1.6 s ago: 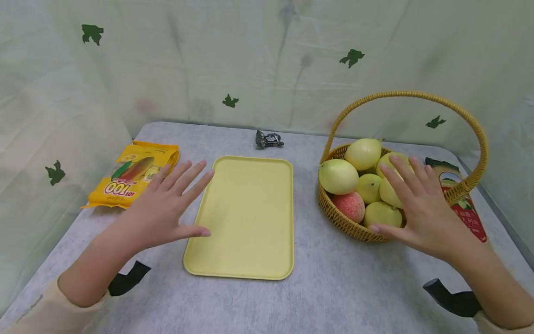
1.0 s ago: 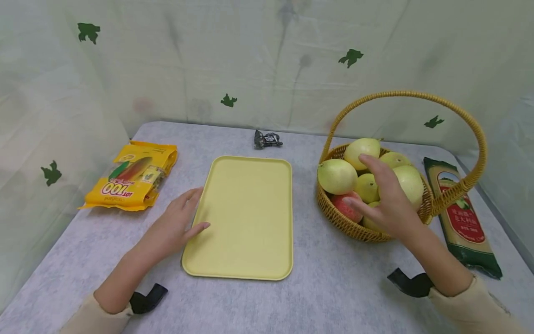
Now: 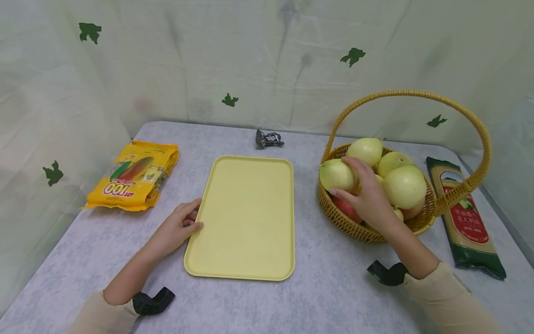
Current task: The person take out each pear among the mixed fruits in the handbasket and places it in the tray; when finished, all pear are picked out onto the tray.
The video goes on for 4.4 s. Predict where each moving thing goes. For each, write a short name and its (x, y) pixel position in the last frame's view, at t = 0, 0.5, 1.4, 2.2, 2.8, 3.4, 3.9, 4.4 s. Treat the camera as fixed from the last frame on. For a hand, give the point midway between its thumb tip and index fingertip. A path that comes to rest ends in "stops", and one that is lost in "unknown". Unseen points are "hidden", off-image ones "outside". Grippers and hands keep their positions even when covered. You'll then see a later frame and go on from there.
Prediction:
pale green pear: (337, 176) (340, 175) (258, 172) (247, 166) stops
right hand: (329, 175) (332, 174) (250, 165) (240, 158) (244, 156) (291, 178) (370, 178) (395, 172)

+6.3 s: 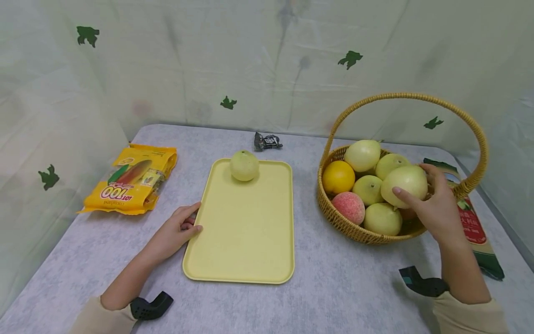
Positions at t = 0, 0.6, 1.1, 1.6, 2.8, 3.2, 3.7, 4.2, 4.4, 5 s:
pale green pear: (405, 186) (347, 182) (278, 165) (274, 168) stops
right hand: (401, 175) (341, 178) (272, 161) (265, 164) (274, 162) (320, 171) (366, 161) (374, 162) (377, 162) (385, 160)

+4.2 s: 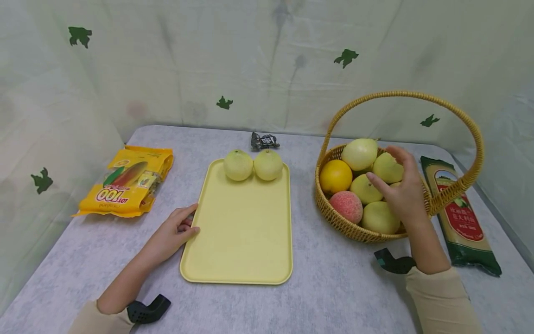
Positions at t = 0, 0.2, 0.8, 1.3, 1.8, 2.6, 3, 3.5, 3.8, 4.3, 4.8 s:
pale green pear: (389, 168) (389, 168) (391, 168) (390, 167) (391, 168) (344, 166) (276, 180) (247, 197) (241, 195) stops
right hand: (371, 160) (374, 160) (382, 159) (381, 159) (382, 160) (336, 162) (267, 174) (237, 190) (232, 190) (232, 186) (282, 175)

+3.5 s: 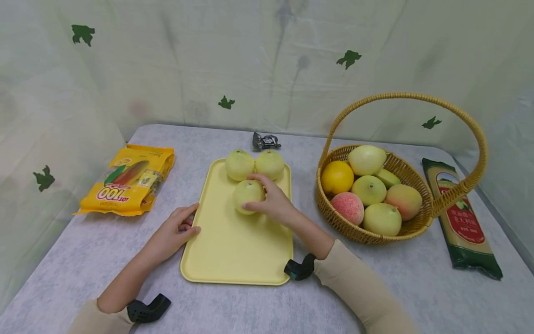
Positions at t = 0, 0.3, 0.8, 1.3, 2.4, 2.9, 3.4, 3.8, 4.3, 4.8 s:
right hand: (238, 190) (233, 190) (234, 186) (284, 176) (363, 135) (367, 142) (365, 148) (361, 148) (358, 148) (356, 147)

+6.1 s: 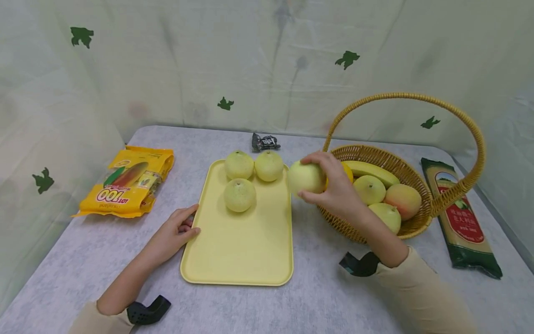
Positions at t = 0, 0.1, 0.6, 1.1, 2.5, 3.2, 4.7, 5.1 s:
pale green pear: (306, 180) (296, 183) (275, 194) (271, 191) stops
pale green pear: (369, 190) (369, 190) (369, 190) (369, 190) (369, 190) (368, 190) (370, 186) (370, 177)
right hand: (292, 178) (282, 182) (261, 190) (259, 186) (359, 179) (360, 181) (361, 180) (363, 172)

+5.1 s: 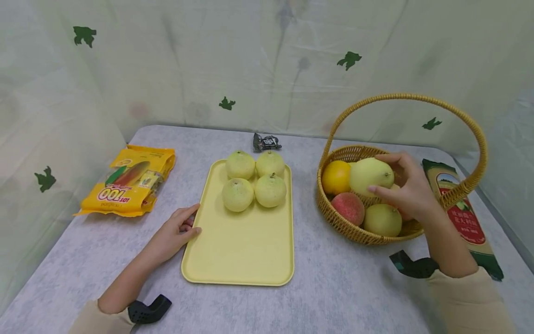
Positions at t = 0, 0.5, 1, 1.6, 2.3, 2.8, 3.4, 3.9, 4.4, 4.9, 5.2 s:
pale green pear: (371, 177) (295, 214) (254, 228) (243, 232) (236, 233) stops
pale green pear: (383, 220) (383, 220) (383, 220) (383, 220) (383, 220) (383, 220) (383, 220) (383, 220) (381, 220) (383, 218) (387, 210)
right hand: (364, 173) (286, 209) (242, 221) (234, 228) (257, 220) (348, 215) (377, 210) (376, 212) (371, 213) (370, 213) (377, 207)

